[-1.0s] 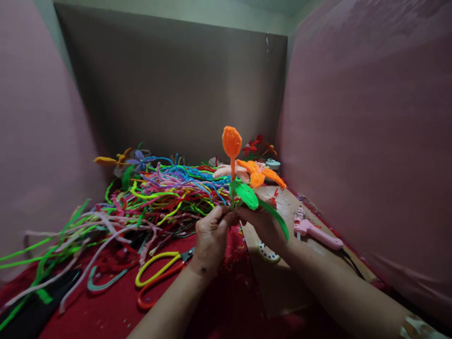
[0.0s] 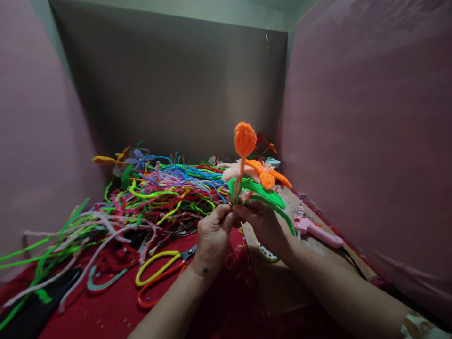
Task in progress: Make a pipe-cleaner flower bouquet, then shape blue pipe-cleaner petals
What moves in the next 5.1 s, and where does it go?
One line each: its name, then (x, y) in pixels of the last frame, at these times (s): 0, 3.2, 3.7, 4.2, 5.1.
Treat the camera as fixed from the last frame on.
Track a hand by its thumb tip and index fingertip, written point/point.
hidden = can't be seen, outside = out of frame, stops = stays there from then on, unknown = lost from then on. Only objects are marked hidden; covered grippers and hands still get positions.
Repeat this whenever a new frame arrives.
orange and pink pipe-cleaner flower bouquet: (245, 179) (244, 192) (249, 185) (252, 184) (253, 179)
left hand: (237, 213)/(239, 218) (236, 205)/(220, 202) (241, 210)/(234, 206) (243, 216)/(246, 210) (244, 216)/(245, 222)

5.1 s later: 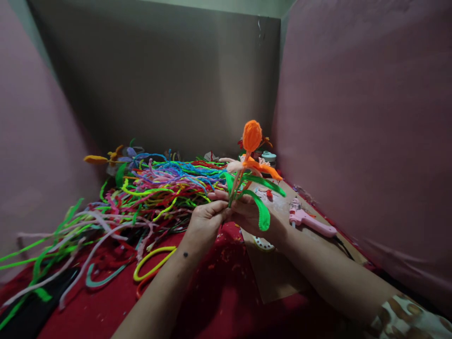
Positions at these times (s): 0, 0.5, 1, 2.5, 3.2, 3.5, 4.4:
orange and pink pipe-cleaner flower bouquet: (245, 173) (248, 171) (241, 168) (227, 171) (224, 166) (225, 167) (228, 169)
left hand: (237, 210)/(239, 216) (239, 211)/(245, 213) (234, 205)/(235, 217) (222, 204)/(227, 207) (222, 201)/(224, 208) (226, 203)/(226, 210) (229, 205)/(231, 213)

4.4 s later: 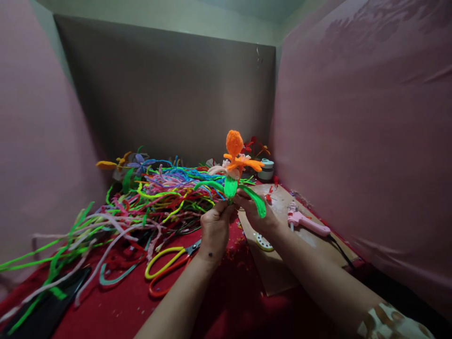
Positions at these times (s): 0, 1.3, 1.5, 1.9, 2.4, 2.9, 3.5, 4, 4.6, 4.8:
orange and pink pipe-cleaner flower bouquet: (234, 173) (241, 173) (243, 174) (244, 173) (245, 172) (242, 171) (238, 166) (215, 166) (196, 166) (200, 165)
small roll of floral tape: (263, 241) (263, 241) (263, 241) (263, 241) (263, 241) (263, 241) (265, 240) (257, 213) (234, 204) (235, 208)
left hand: (235, 206)/(237, 213) (234, 206)/(238, 204) (235, 207)/(241, 206) (235, 207)/(240, 211) (237, 206)/(241, 209) (239, 207)/(242, 212) (235, 205)/(237, 215) (227, 198)/(231, 203) (218, 194)/(222, 193) (221, 195)/(223, 197)
right hand: (233, 197)/(236, 203) (239, 194)/(240, 194) (237, 196)/(239, 198) (236, 199)/(236, 200) (236, 200)/(235, 203) (237, 200)/(236, 203) (264, 237)/(255, 220) (257, 223)/(252, 198) (239, 199)/(229, 188) (239, 203)/(229, 191)

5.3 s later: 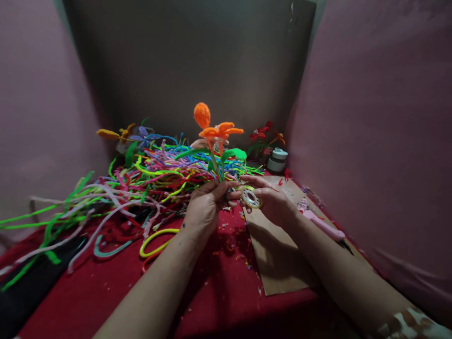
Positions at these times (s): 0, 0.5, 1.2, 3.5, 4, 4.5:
orange and pink pipe-cleaner flower bouquet: (215, 145) (219, 142) (235, 148) (265, 161) (267, 161) (269, 165)
left hand: (231, 183)/(232, 185) (234, 184)/(234, 189) (240, 190)/(240, 196) (257, 201)/(255, 213) (253, 195)/(255, 211) (253, 201)/(249, 211)
right hand: (252, 194)/(242, 179) (251, 194)/(240, 191) (245, 204)/(249, 210) unknown

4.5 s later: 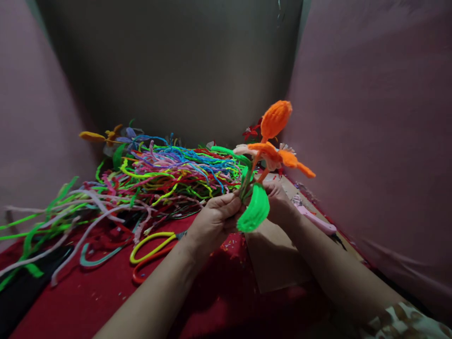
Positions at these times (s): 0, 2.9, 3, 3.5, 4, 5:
orange and pink pipe-cleaner flower bouquet: (259, 163) (256, 156) (256, 154) (252, 152) (255, 156) (259, 159)
left hand: (244, 201)/(240, 211) (245, 195)/(240, 209) (244, 194)/(244, 207) (241, 204)/(243, 216) (244, 201)/(244, 209) (247, 208)/(249, 224)

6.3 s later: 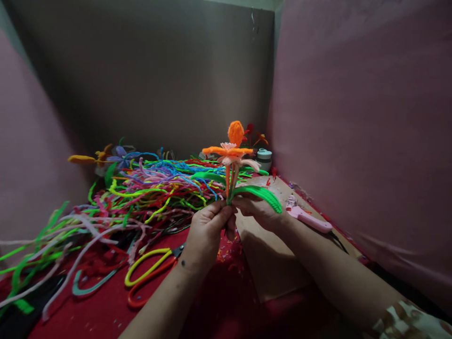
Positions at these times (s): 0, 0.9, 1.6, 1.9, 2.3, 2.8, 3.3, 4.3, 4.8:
orange and pink pipe-cleaner flower bouquet: (232, 166) (245, 169) (234, 168) (237, 164) (248, 169) (234, 168) (236, 167) (238, 170) (240, 170)
left hand: (233, 208)/(234, 222) (236, 209)/(235, 220) (231, 204)/(230, 218) (235, 210)/(238, 219) (239, 216)/(245, 228) (229, 208)/(233, 220) (234, 206)/(238, 217) (231, 208)/(235, 222) (232, 204)/(237, 215)

